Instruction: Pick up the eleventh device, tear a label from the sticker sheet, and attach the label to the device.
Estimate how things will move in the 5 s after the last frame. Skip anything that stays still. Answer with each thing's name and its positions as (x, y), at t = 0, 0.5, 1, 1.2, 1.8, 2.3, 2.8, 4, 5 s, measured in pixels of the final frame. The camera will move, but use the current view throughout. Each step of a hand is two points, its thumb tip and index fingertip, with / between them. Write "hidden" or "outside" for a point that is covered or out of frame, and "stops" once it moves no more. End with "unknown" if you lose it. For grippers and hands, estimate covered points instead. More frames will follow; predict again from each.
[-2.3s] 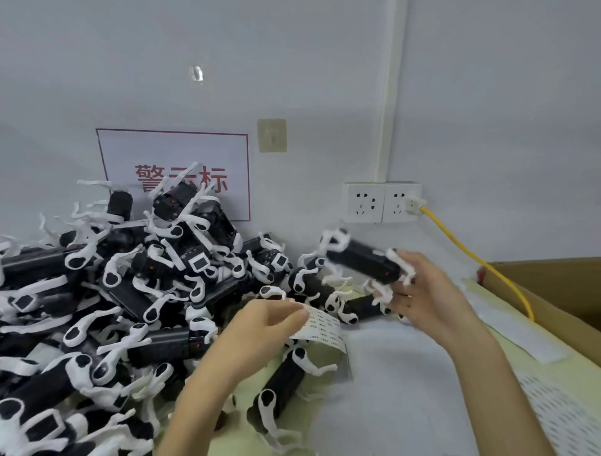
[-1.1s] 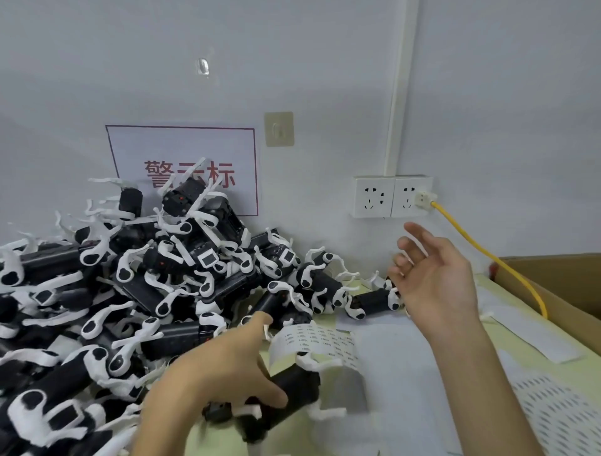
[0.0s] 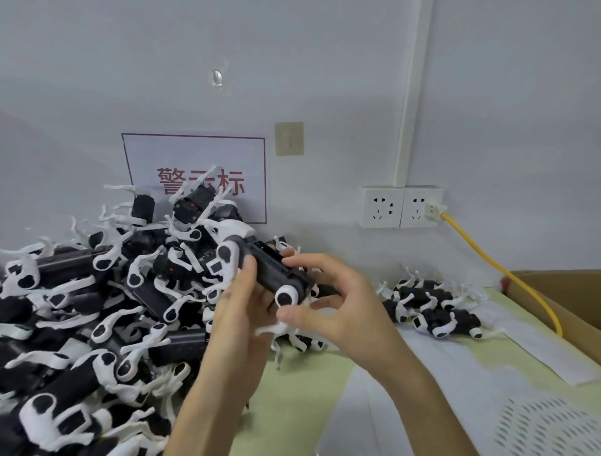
black and white robot dog toy: (265, 265) (306, 288) (293, 301) (269, 274) (235, 271) (254, 282) (252, 281) (287, 295) (299, 298)
white label sticker sheet: (331, 362) (331, 362) (331, 362) (331, 362) (320, 320) (328, 339) (326, 334) (328, 282) (327, 296)
left hand: (252, 259)/(288, 256) (308, 280)/(321, 285) (280, 287)/(311, 277) (253, 263)/(296, 259) (215, 258)/(236, 246) (242, 266)/(259, 263) (241, 266)/(264, 272) (271, 274)/(307, 265) (290, 275)/(318, 264)
right hand: (277, 311)/(282, 264) (304, 278)/(315, 270) (307, 271)/(310, 278) (291, 286)/(283, 258) (334, 328)/(342, 290) (347, 337)/(355, 303) (331, 364)/(354, 300) (345, 266)/(337, 263) (318, 282)/(321, 282)

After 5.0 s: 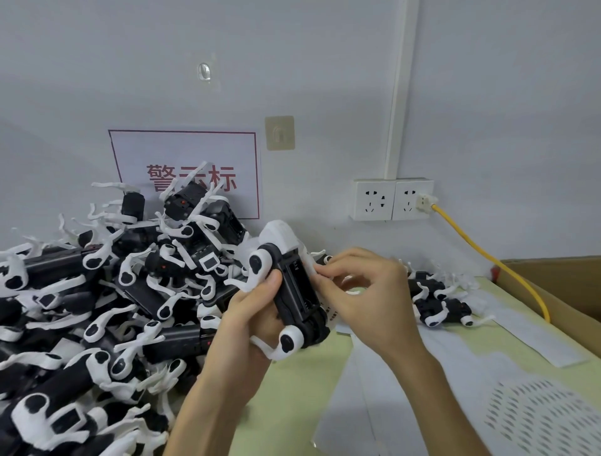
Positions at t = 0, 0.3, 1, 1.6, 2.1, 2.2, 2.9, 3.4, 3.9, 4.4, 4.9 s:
black and white robot dog toy: (291, 290) (291, 292) (283, 288) (282, 289) (259, 273) (250, 273) (245, 275) (271, 291) (278, 291) (281, 293) (282, 295)
white label sticker sheet: (319, 287) (317, 287) (312, 288) (311, 292) (357, 371) stops
left hand: (282, 267)/(310, 257) (282, 269)/(308, 257) (271, 268)/(301, 259) (265, 270)/(296, 259) (260, 269)/(271, 248) (235, 255)/(270, 238) (228, 253)/(263, 234) (252, 286)/(276, 285) (267, 273)/(282, 251) (274, 277)/(286, 254) (273, 282)/(287, 256)
right hand: (311, 274)/(314, 274) (318, 275)/(314, 280) (311, 278)/(311, 275) (320, 274)/(315, 282) (335, 256)/(331, 258) (331, 257)/(324, 258) (323, 257)/(314, 257) (310, 275)/(305, 276) (311, 280)/(309, 283) stops

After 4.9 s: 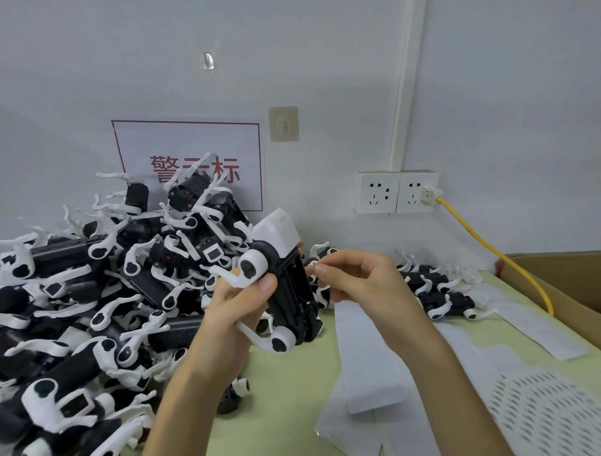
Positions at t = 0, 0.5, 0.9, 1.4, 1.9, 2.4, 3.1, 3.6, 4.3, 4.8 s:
black and white robot dog toy: (287, 284) (261, 266) (254, 249) (239, 239) (235, 236) (233, 237) (233, 239) (232, 241) (227, 248) (222, 252)
left hand: (279, 270)/(292, 247) (256, 257)/(272, 248) (247, 246)/(265, 242) (239, 239)/(250, 251) (243, 245)/(243, 248) (250, 248)/(254, 264) (253, 245)/(256, 274) (253, 247)/(249, 272) (245, 251)/(235, 279) (235, 253)/(236, 271)
right hand: (318, 268)/(314, 272) (336, 246)/(339, 254) (346, 238)/(317, 215) (267, 280)/(239, 257) (273, 279)/(246, 251) (272, 283)/(247, 253) (272, 285)/(245, 254) (270, 288)/(242, 257) (267, 290)/(239, 261) (271, 294)/(243, 267)

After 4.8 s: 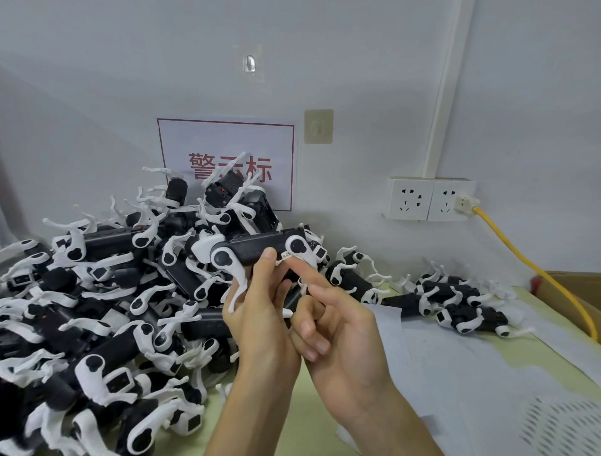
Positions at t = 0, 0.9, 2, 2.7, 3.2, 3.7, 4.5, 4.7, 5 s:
black and white robot dog toy: (258, 248) (274, 240) (270, 244) (260, 251) (256, 250) (286, 247) (292, 245) (286, 246) (285, 246)
left hand: (271, 251)/(270, 268) (290, 246)/(283, 254) (289, 249)/(280, 264) (274, 253)/(275, 278) (270, 255)/(271, 279) (297, 257)/(299, 255) (294, 249)/(309, 255) (303, 253)/(300, 266) (296, 251)/(304, 265)
right hand: (307, 293)/(280, 264) (313, 287)/(285, 257) (309, 289)/(281, 261) (304, 291)/(274, 264) (300, 292)/(271, 265) (342, 261)/(338, 234) (333, 261)/(333, 235) (326, 265)/(328, 240) (323, 268)/(324, 241)

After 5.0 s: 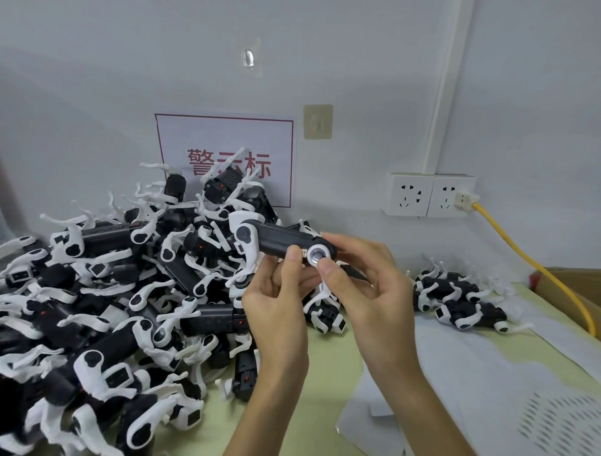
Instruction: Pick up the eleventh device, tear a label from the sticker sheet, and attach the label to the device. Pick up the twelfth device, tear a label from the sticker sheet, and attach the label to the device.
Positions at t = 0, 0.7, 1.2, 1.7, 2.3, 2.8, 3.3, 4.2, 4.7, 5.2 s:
black and white robot dog toy: (284, 242) (311, 255) (421, 276) hidden hidden hidden hidden hidden hidden hidden
black and white robot dog toy: (211, 320) (211, 320) (211, 320) (248, 315) (250, 269) (326, 262) (357, 269) (368, 304) (343, 280) (324, 283)
white label sticker sheet: (376, 395) (376, 395) (376, 395) (376, 395) (376, 395) (376, 395) (376, 395) (376, 395) (376, 395) (385, 355)
left hand: (295, 246)/(303, 260) (326, 265)/(330, 261) (339, 302)/(354, 299) (260, 323)/(266, 294) (234, 247)/(244, 235) (292, 255)/(302, 244) (301, 255)/(334, 263) (348, 289)/(376, 298) (333, 280)/(350, 273) (325, 270)/(332, 287)
right hand: (322, 263)/(323, 236) (342, 287)/(338, 247) (456, 279)/(438, 284) (580, 317)/(563, 280) (475, 250)/(459, 240) (356, 266)/(337, 249) (390, 269)/(378, 233) (376, 265)/(370, 248) (349, 291)/(354, 228) (383, 351)/(395, 331)

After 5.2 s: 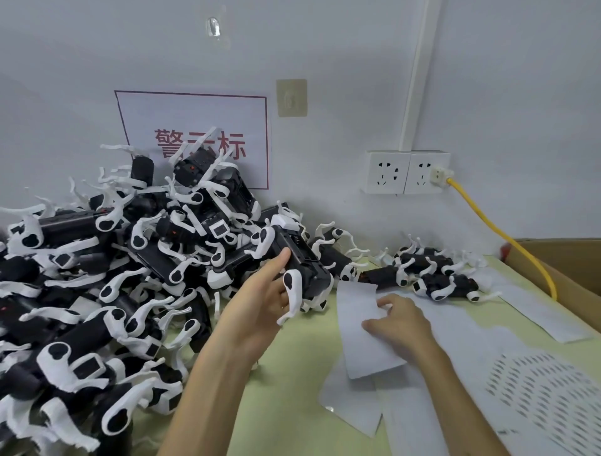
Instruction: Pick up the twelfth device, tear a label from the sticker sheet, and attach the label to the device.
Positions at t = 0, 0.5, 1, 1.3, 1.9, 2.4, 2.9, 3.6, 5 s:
black and white robot dog toy: (299, 261) (289, 261) (272, 254) (265, 262) (270, 263) (269, 260) (270, 262) (267, 262) (270, 266)
white label sticker sheet: (364, 329) (374, 302) (310, 259) (309, 256) (324, 282) (320, 301) (316, 303) (315, 301) (321, 352)
left hand: (300, 249)/(310, 266) (287, 246)/(303, 256) (297, 249)/(291, 234) (291, 247)/(286, 227) (292, 243)/(297, 232) (304, 258)/(308, 249) (308, 256)/(310, 251) (302, 257)/(302, 241) (285, 240)/(298, 236)
right hand: (363, 325)/(374, 306) (374, 262)/(381, 262) (309, 251)/(294, 244) (315, 246)/(321, 208) (302, 250)/(307, 235) (316, 248)/(312, 242) (311, 252)/(309, 246) (315, 253)/(315, 245) (330, 237)/(322, 242)

